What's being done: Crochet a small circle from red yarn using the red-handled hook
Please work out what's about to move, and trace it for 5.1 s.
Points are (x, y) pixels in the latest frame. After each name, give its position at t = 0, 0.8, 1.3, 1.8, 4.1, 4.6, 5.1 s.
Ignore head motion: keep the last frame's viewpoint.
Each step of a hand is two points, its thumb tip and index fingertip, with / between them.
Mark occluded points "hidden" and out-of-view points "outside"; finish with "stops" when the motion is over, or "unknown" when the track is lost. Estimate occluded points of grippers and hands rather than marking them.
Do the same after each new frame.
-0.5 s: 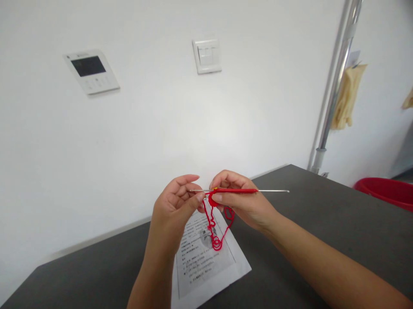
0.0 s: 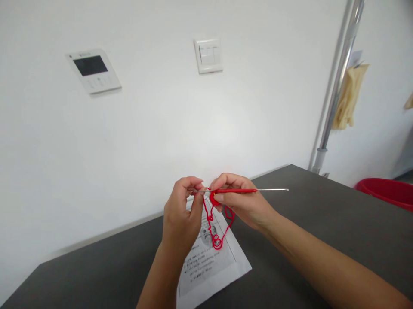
ball of red yarn: hidden hidden (228, 190) (226, 202) (230, 203) stops
left hand: (199, 191)/(199, 182) (175, 174)/(194, 171) (116, 170)/(128, 171) (142, 176)/(141, 175) (191, 210)/(186, 208) (205, 211)/(201, 207) unknown
right hand: (211, 199)/(215, 192) (217, 192)/(220, 187) unknown

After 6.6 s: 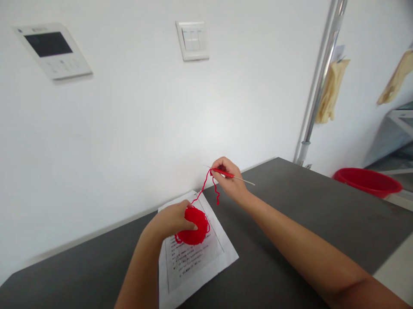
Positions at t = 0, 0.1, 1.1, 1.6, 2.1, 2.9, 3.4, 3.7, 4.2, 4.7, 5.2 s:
red-handled crochet hook: (224, 173) (222, 174) (219, 176) (220, 176) (220, 177) (226, 170) (208, 187) (211, 187) (211, 188) (212, 187) (221, 173)
ball of red yarn: (192, 226) (195, 220) (186, 253) (196, 224) (205, 199) hidden (207, 197) (209, 196) (208, 196) (210, 196) (211, 194)
left hand: (194, 223)/(194, 211) (197, 214)/(198, 202) (193, 236)/(191, 224) unknown
right hand: (213, 172)/(214, 172) (212, 174)/(212, 173) (211, 177)/(210, 176) (211, 176)/(209, 175) (212, 176)/(210, 175) (216, 169)/(216, 168) (202, 190)/(201, 191) (200, 187)/(200, 182) (200, 189)/(201, 183) (201, 189)/(201, 183) (212, 176)/(213, 176)

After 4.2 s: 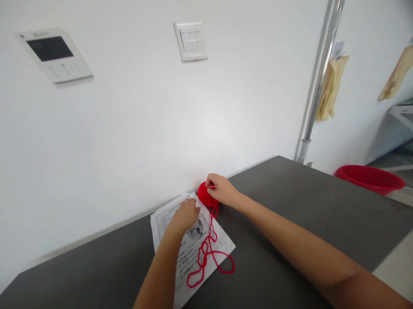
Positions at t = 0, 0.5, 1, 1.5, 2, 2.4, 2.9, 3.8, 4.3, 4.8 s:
red-handled crochet hook: (212, 187) (213, 186) (221, 173) (217, 177) (218, 179) (219, 175) (248, 152) (261, 148) (249, 157) (244, 160)
ball of red yarn: (208, 195) (209, 195) (210, 194) (219, 193) (240, 172) stops
printed pattern sheets: (190, 243) (198, 251) (197, 250) (197, 250) (197, 250) (197, 250) (197, 250) (197, 250) (197, 250) (194, 244)
small red crochet piece: hidden hidden hidden (206, 178) (213, 171) (220, 164) (229, 155) (238, 148) (227, 156) (224, 163)
left hand: (204, 215)/(201, 207) (210, 216)/(208, 209) (199, 187)/(198, 192) (138, 175)/(133, 175) (113, 182)/(108, 173) (177, 185)/(175, 192) (203, 194)/(211, 186) (217, 207)/(215, 199) (237, 215)/(240, 208) (224, 211)/(209, 200)
right hand: (200, 188)/(201, 183) (202, 188)/(202, 182) (212, 175)/(213, 176) (207, 178)/(207, 177) (205, 179)/(205, 176) (208, 172)/(209, 172) (230, 151)/(233, 151) (241, 144)/(245, 144) (230, 153)/(234, 151) (225, 157)/(229, 155)

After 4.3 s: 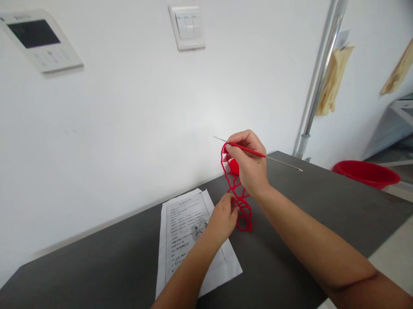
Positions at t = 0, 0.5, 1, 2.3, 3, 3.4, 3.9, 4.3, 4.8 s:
red-handled crochet hook: (248, 150) (242, 154) (215, 177) (217, 181) (213, 181) (211, 183) (213, 182) (214, 198) (256, 171)
small red crochet piece: (225, 149) (221, 157) (203, 181) (207, 188) (195, 193) (195, 192) (195, 191) (202, 200) (244, 174)
left hand: (235, 210)/(237, 202) (222, 205)/(207, 195) (216, 200)/(208, 192) unknown
right hand: (228, 146)/(232, 145) (222, 150)/(226, 149) (202, 178)/(204, 177) (206, 181)/(202, 180) (201, 184)/(198, 183) (199, 186)/(200, 189) (200, 185)/(198, 183) (202, 198)/(202, 197) (244, 164)/(243, 163)

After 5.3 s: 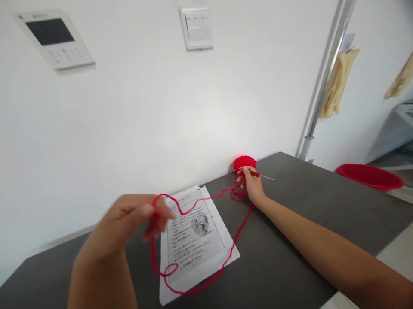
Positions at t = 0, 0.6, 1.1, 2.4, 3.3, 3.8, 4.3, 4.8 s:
red-handled crochet hook: (253, 173) (251, 174) (249, 174) (237, 190) (234, 190) stops
small red crochet piece: (241, 174) (239, 175) (237, 175) (222, 191) (222, 191) (221, 196) (221, 195) (213, 195)
right hand: (242, 165)/(239, 168) (240, 166)/(236, 171) (238, 167)/(234, 172) (225, 183)/(217, 192) (223, 183)/(217, 190) (219, 188)/(219, 193) (221, 185)/(220, 194) (220, 186)/(213, 196)

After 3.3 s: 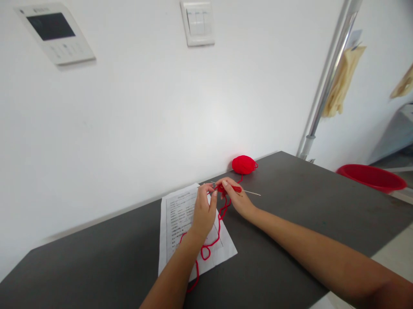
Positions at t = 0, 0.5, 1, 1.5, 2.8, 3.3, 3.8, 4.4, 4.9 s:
red-handled crochet hook: (232, 188) (231, 189) (232, 188) (230, 190) (229, 191) (228, 199) stops
small red crochet piece: (221, 189) (220, 194) (220, 192) (211, 193) (214, 197) stops
left hand: (214, 191)/(215, 190) (226, 197)/(224, 192) (217, 193)/(217, 189) (213, 193)/(212, 188) (216, 194)/(214, 189) stops
right hand: (222, 181)/(216, 188) (218, 186)/(218, 191) (220, 183)/(219, 191) (218, 184)/(212, 193) (215, 192)/(217, 195) (218, 199)/(219, 201) (217, 196)/(216, 199) stops

